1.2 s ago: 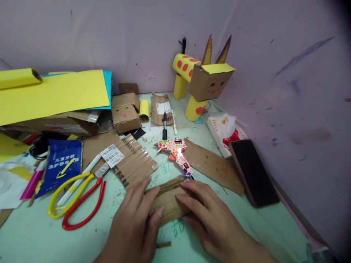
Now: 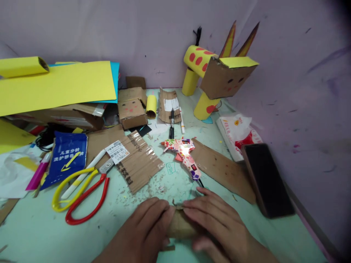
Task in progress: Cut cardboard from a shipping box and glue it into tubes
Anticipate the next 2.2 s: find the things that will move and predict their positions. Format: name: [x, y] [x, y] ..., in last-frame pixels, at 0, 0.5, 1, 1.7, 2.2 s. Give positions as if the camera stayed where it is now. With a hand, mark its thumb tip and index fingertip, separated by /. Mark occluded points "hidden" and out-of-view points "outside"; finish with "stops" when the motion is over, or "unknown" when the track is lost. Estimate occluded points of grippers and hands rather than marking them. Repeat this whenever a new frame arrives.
creased brown cardboard piece: [177, 222] [173, 220] [170, 234] [163, 219] [172, 222]
left hand: [159, 231]/[171, 215] [160, 230]/[169, 203] [166, 249]/[174, 220] [157, 226]/[154, 238] [160, 241]/[160, 241]
right hand: [192, 242]/[184, 215] [186, 235]/[180, 213] [180, 248]/[170, 212] [166, 244]/[163, 198] [186, 163]/[192, 164]

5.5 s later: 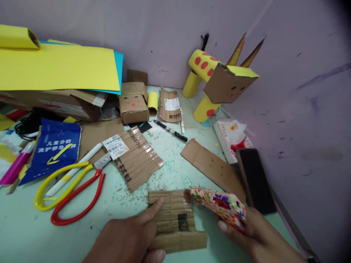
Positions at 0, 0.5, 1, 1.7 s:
floral patterned hot glue gun: [218, 204] [218, 204] [210, 204] [191, 203]
right hand: [214, 220]/[202, 199] [212, 219]/[197, 197] [210, 218]/[205, 221] [198, 216]/[188, 220]

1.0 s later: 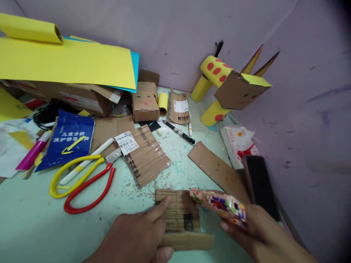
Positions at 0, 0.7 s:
floral patterned hot glue gun: [220, 205] [205, 200]
right hand: [217, 219]/[211, 222] [206, 216]/[196, 219]

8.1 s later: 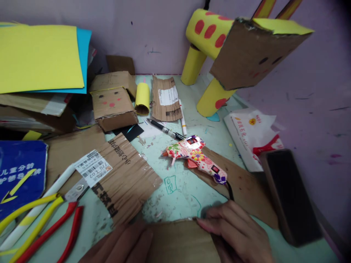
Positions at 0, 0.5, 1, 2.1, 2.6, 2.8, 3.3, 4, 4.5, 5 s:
creased brown cardboard piece: [180, 243] [177, 253] outside outside outside outside outside outside outside outside
right hand: [214, 223]/[199, 224] [216, 229]/[201, 212] [214, 240]/[200, 235] outside outside/[163, 262] outside outside outside outside outside

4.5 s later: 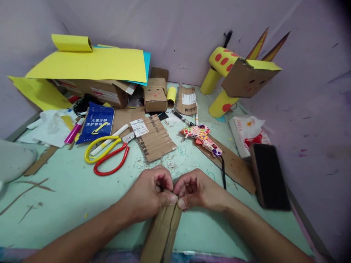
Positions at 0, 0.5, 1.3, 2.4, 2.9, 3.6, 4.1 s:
creased brown cardboard piece: [163, 232] [163, 197] [173, 178] [171, 170] [176, 165] [173, 175] [173, 171]
left hand: [177, 199]/[168, 193] [170, 173]/[167, 168] [165, 176]/[166, 174] [175, 168]/[163, 158] [178, 169]/[164, 173] [169, 177]/[168, 154] [168, 174]/[166, 155]
right hand: [176, 210]/[175, 199] [179, 187]/[182, 183] [179, 177]/[194, 149] [181, 169]/[176, 154] [184, 157]/[179, 161] [200, 156]/[177, 166] [193, 177]/[186, 160]

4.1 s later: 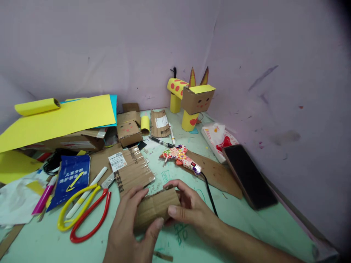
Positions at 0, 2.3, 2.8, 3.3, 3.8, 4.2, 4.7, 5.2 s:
floral patterned hot glue gun: [180, 157] [180, 157] [180, 157] [180, 157] [180, 157] [180, 157] [180, 156] [196, 155]
creased brown cardboard piece: [155, 209] [162, 214] [162, 216] [163, 217] [164, 215] [158, 213] [151, 210] [147, 208]
right hand: [170, 213]/[167, 190] [167, 238]/[164, 202] [161, 238]/[166, 204] [162, 237]/[167, 206] [160, 234]/[165, 207] [174, 205]/[178, 164] [186, 166]/[186, 158] [189, 172]/[192, 166]

